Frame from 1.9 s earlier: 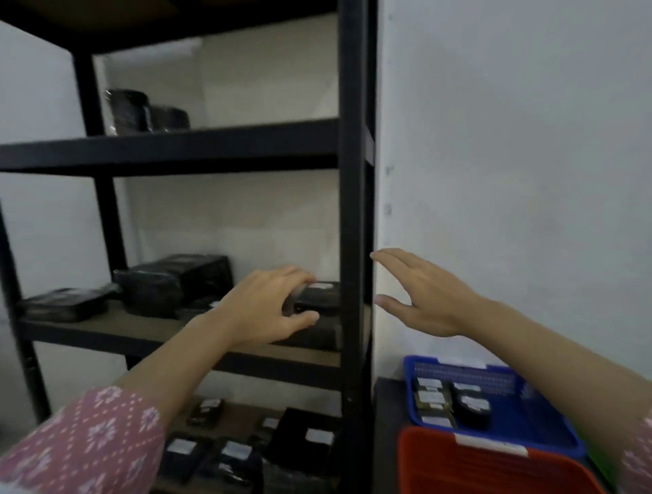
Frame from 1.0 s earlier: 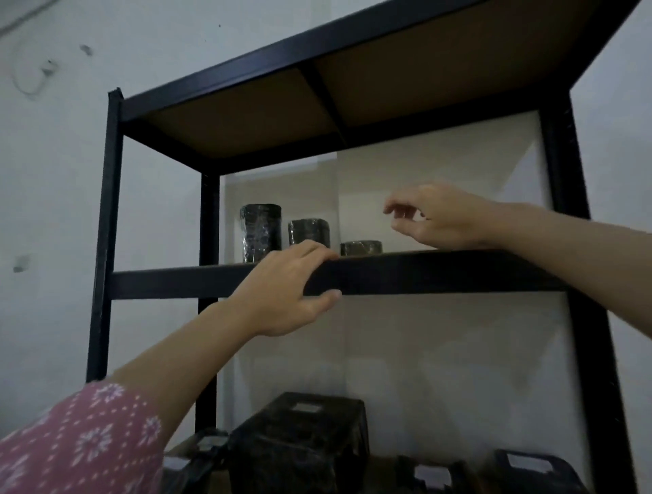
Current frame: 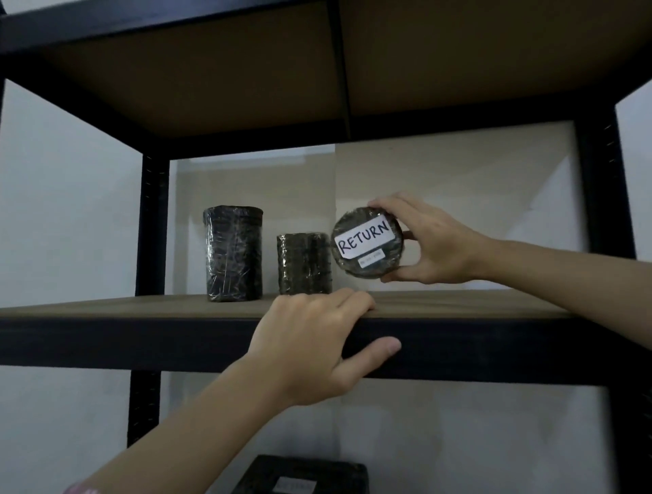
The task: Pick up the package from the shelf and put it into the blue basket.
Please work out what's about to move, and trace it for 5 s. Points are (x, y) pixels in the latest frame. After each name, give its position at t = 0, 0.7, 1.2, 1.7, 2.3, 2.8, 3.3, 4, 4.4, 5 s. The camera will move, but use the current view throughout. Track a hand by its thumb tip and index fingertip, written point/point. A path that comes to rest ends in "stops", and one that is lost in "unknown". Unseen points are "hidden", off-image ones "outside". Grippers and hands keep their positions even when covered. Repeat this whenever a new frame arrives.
short round black package: (367, 242) (462, 262) outside hidden hidden outside outside outside outside outside
left hand: (400, 330)/(374, 313) (397, 347)/(371, 310) outside/(640, 464) unknown
right hand: (380, 279)/(366, 205) (441, 314)/(493, 197) outside unknown

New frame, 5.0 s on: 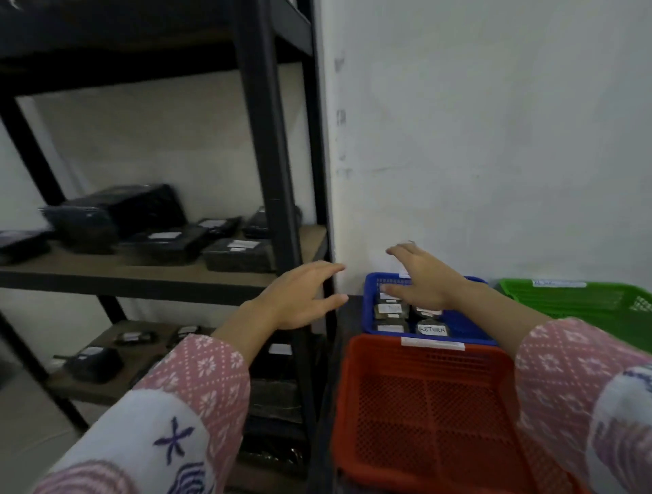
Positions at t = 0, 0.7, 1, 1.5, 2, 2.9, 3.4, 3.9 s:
medium black wrapped canister: (48, 16) (48, 16) (48, 16) (48, 16) (48, 16) outside outside outside
left hand: (348, 294)/(345, 260) outside outside outside outside (16, 8)/outside outside outside
right hand: (379, 287)/(385, 247) (65, 188)/(87, 117) outside outside outside (28, 24)/outside (13, 14)/outside outside

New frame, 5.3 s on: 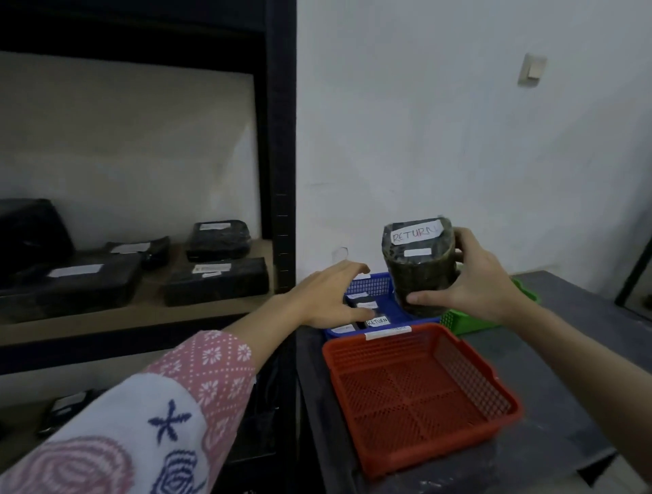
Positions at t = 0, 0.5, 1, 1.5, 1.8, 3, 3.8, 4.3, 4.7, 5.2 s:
medium black wrapped canister: (421, 263) (440, 260) (401, 291) (397, 300) (393, 294) (388, 289) stops
left hand: (376, 312)/(369, 269) (398, 321)/(389, 297) (402, 325)/(394, 317) (400, 326)/(394, 322) (400, 326)/(393, 322) (324, 327)/(308, 296) outside outside outside outside
right hand: (409, 302)/(431, 234) (432, 280)/(446, 243) (401, 310)/(405, 280) (402, 319)/(406, 278) (396, 306)/(388, 279) (360, 311)/(345, 273) outside outside outside outside

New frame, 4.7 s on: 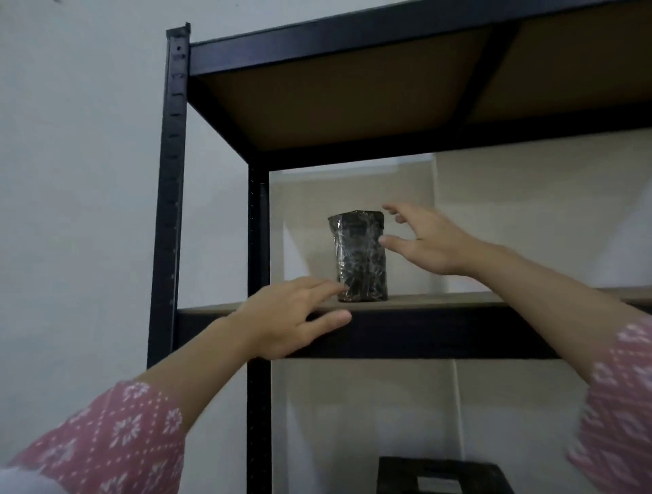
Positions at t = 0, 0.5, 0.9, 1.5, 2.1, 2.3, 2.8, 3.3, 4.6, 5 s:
tall black wrapped cylinder: (360, 256) (356, 257) (337, 246) (379, 247) (433, 216) (631, 182) hidden hidden outside outside
left hand: (350, 312)/(350, 284) (339, 313)/(350, 297) (341, 314)/(351, 298) (338, 313)/(344, 303) (366, 346)/(368, 296) (531, 463)/(487, 339) unknown
right hand: (377, 235)/(378, 200) (335, 241)/(369, 210) (335, 274)/(353, 210) (340, 231)/(400, 194) (392, 227)/(434, 200) (587, 209)/(607, 157) unknown

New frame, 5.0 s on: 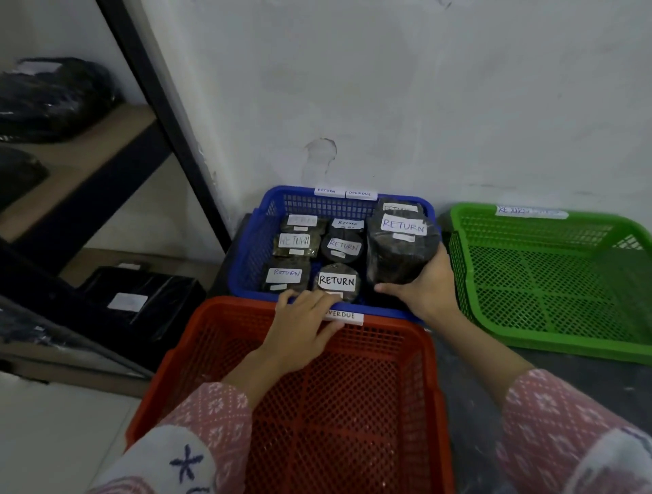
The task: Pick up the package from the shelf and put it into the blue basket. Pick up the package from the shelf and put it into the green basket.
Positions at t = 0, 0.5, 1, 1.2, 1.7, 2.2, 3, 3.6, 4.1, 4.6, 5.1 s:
rectangular black wrapped box: (20, 173) (20, 173) (20, 173) (20, 173) (20, 173) (20, 173) outside outside outside outside outside
left hand: (344, 318)/(341, 297) (343, 319)/(341, 296) (342, 319)/(335, 280) (315, 311)/(310, 264) outside outside outside outside outside outside (507, 462)/(507, 395)
right hand: (374, 287)/(424, 236) (397, 296)/(410, 241) (383, 292)/(406, 239) (346, 280)/(370, 238) (67, 402)/(132, 301) outside outside outside outside outside outside

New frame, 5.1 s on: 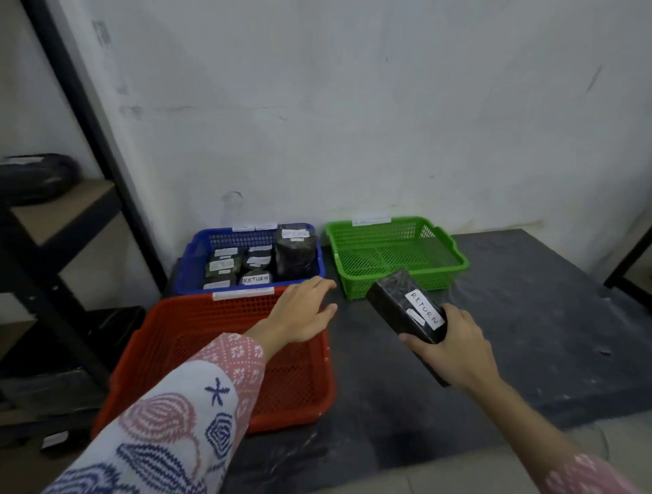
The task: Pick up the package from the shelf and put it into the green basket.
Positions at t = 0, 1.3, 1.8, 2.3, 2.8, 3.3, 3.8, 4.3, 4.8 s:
rectangular black wrapped box: (410, 315) (366, 243) (355, 246) (363, 235) (341, 249) (296, 278) hidden hidden hidden
left hand: (337, 301)/(336, 278) (339, 259)/(339, 258) (339, 258)/(338, 257) (343, 252)/(327, 241) (238, 245)/(230, 224) outside outside outside outside
right hand: (398, 335)/(433, 315) (355, 269)/(376, 246) (353, 277)/(352, 250) (359, 250)/(361, 234) (298, 235)/(303, 219) (40, 291)/(58, 246) outside outside outside

